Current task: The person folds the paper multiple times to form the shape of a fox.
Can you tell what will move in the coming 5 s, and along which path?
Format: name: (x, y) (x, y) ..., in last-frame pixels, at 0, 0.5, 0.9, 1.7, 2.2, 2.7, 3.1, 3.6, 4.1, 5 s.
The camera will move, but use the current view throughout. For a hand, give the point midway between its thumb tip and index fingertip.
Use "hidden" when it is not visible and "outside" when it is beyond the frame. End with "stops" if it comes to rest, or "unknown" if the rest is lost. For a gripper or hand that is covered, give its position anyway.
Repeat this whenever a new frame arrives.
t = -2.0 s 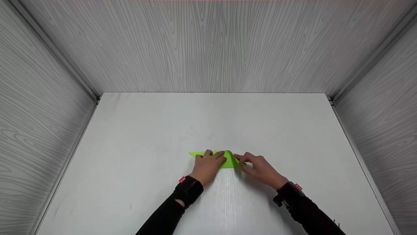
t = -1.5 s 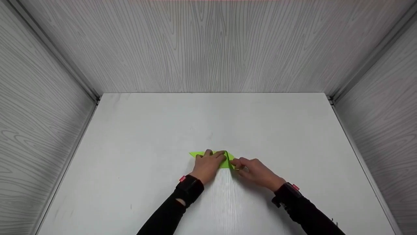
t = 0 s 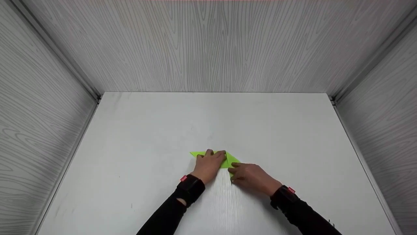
left hand: (219, 155) (219, 156) (219, 156) (219, 157) (220, 154) (220, 156) (222, 157) (227, 162) stops
right hand: (229, 178) (229, 181) (229, 179) (228, 177) (228, 177) (228, 177) (231, 174) (234, 170) (236, 158) (232, 153)

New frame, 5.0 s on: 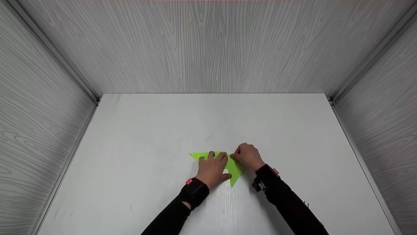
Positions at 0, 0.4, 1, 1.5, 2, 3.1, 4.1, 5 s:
right hand: (231, 153) (230, 152) (238, 159) (246, 165) (233, 158) (234, 158) (230, 153) (244, 164)

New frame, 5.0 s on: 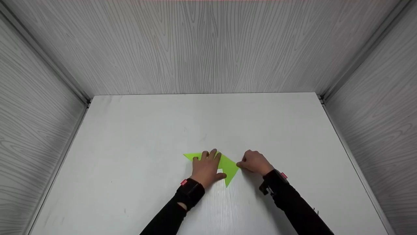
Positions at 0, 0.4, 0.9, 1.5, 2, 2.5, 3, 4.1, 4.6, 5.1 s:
left hand: (220, 161) (220, 161) (220, 161) (201, 155) (198, 156) (196, 149) (205, 155) (214, 164) (214, 166) (217, 168)
right hand: (238, 164) (236, 161) (222, 159) stops

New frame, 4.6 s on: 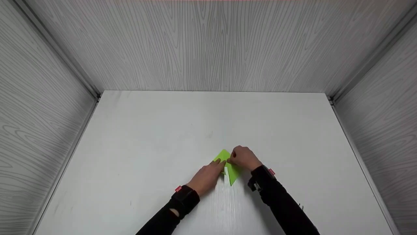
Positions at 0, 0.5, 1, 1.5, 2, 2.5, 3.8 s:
left hand: (220, 163) (222, 165) (222, 178) (222, 175) (221, 175) (213, 164) (215, 153)

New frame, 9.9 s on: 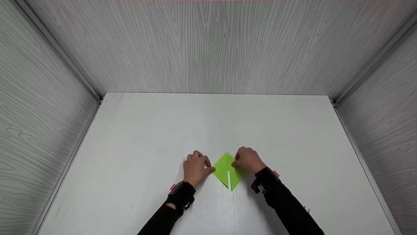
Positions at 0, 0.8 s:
green origami paper: (228, 169) (231, 158)
left hand: (210, 166) (209, 153)
right hand: (231, 161) (237, 148)

